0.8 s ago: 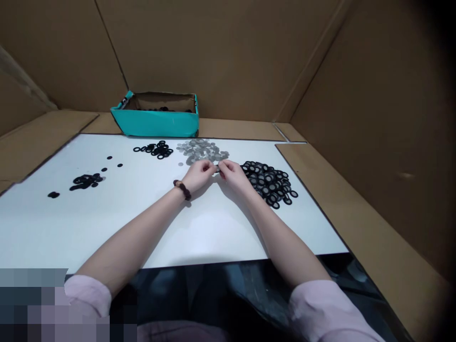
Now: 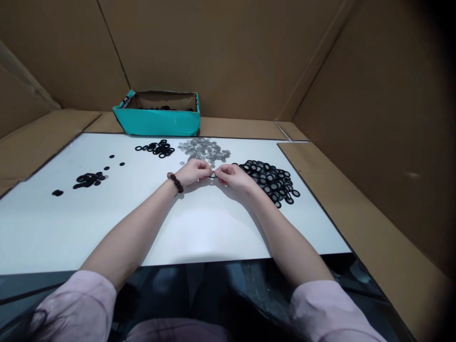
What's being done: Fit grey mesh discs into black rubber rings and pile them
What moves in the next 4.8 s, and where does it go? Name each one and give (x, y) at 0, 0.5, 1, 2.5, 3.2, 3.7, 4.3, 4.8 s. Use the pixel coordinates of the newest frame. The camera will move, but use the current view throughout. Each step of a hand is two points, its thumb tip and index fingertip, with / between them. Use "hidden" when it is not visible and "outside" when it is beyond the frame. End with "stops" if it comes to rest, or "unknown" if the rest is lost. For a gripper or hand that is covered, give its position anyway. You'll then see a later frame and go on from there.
black rubber ring with grey mesh disc: (213, 175) (216, 176) (216, 173) (217, 172) (215, 169) (214, 170) (257, 161) (248, 159)
left hand: (211, 174)/(209, 176) (218, 177)/(212, 180) (214, 172)/(211, 174) (216, 172)/(216, 173) (215, 173)/(212, 174) (215, 174)/(212, 177) (152, 145)/(156, 144) (142, 156)/(146, 150)
right hand: (210, 172)/(218, 179) (212, 168)/(220, 179) (215, 169)/(220, 177) (216, 171)/(209, 168) (215, 169)/(214, 165) (215, 170)/(211, 168) (261, 158)/(257, 159) (244, 156)/(241, 159)

